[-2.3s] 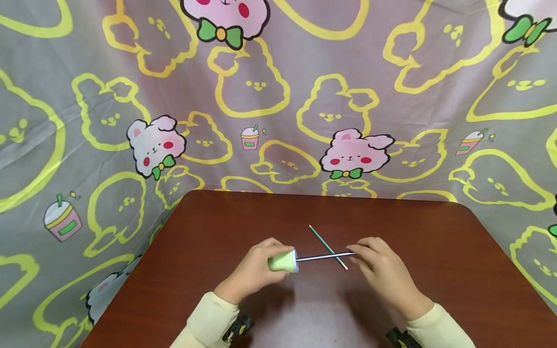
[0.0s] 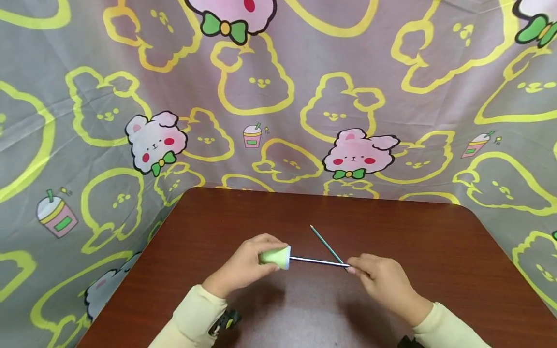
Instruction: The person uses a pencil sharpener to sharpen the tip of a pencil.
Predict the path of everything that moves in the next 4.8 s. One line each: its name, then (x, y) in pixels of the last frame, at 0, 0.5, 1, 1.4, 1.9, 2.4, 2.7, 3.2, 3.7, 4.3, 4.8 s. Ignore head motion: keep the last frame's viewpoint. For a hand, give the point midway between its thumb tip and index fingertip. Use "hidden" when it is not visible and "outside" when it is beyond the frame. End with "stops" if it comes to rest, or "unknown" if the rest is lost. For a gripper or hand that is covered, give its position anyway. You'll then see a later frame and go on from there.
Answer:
right hand: (345, 269) (351, 258) (349, 275) (353, 262) (349, 260) (345, 272) (350, 262) (343, 269) (348, 284) (350, 257) (344, 263)

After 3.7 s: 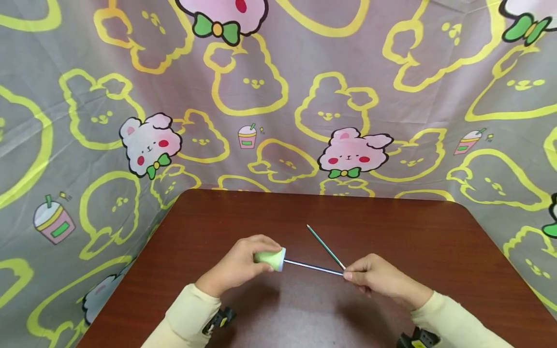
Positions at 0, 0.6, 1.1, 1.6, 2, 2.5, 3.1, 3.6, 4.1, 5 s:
dark blue striped pencil: (315, 268) (314, 255) (314, 255) (312, 261) (312, 253) (312, 262) (313, 255) (312, 253) (314, 269) (315, 261)
right hand: (344, 283) (345, 256) (340, 262) (340, 269) (341, 253) (342, 272) (343, 260) (343, 253) (342, 280) (338, 269)

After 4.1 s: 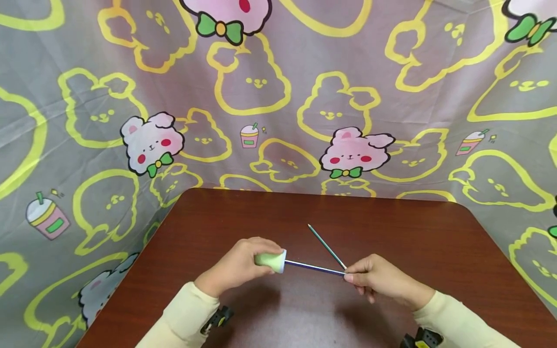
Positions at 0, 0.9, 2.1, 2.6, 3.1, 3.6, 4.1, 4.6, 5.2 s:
dark blue striped pencil: (316, 268) (316, 260) (314, 268) (312, 258) (312, 258) (313, 269) (314, 267) (312, 259) (312, 256)
right hand: (343, 280) (339, 268) (340, 280) (343, 261) (338, 262) (338, 279) (340, 284) (343, 260) (343, 256)

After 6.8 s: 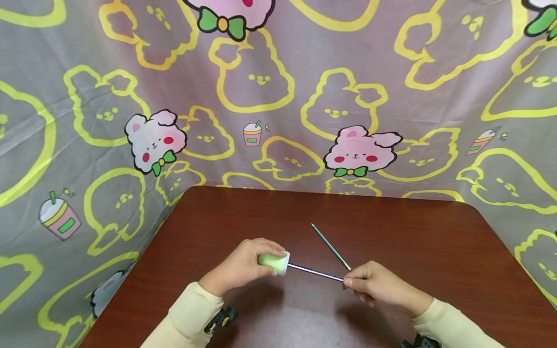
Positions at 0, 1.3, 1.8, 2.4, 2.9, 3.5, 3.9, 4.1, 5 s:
green pencil sharpener with pale blue top: (274, 262) (276, 266) (272, 258) (273, 256) (276, 259) (264, 248) stops
dark blue striped pencil: (318, 274) (319, 280) (315, 266) (316, 259) (321, 270) (323, 259) (327, 254) (329, 252) (336, 235)
left hand: (282, 264) (283, 268) (280, 262) (281, 259) (283, 263) (273, 253) (273, 249) stops
right hand: (344, 285) (343, 292) (342, 277) (345, 263) (342, 281) (352, 274) (356, 271) (356, 271) (355, 262)

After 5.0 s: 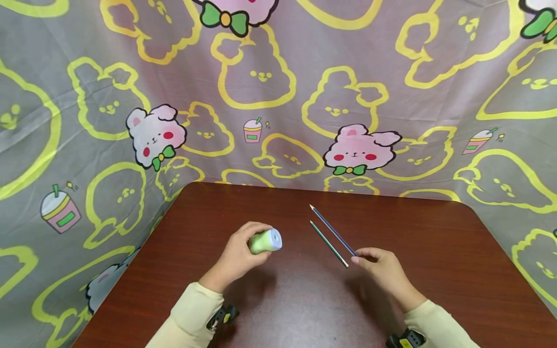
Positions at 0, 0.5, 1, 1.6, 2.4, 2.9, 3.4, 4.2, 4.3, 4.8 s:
green pencil sharpener with pale blue top: (265, 242) (267, 241) (268, 240) (269, 242) (273, 242) (271, 240) (271, 238) (282, 235) (284, 234) (288, 234)
dark blue striped pencil: (335, 232) (338, 235) (347, 231) (347, 236) (347, 238) stops
left hand: (271, 242) (271, 241) (271, 241) (272, 242) (274, 242) (272, 240) (272, 239) (282, 235) (284, 235) (289, 235)

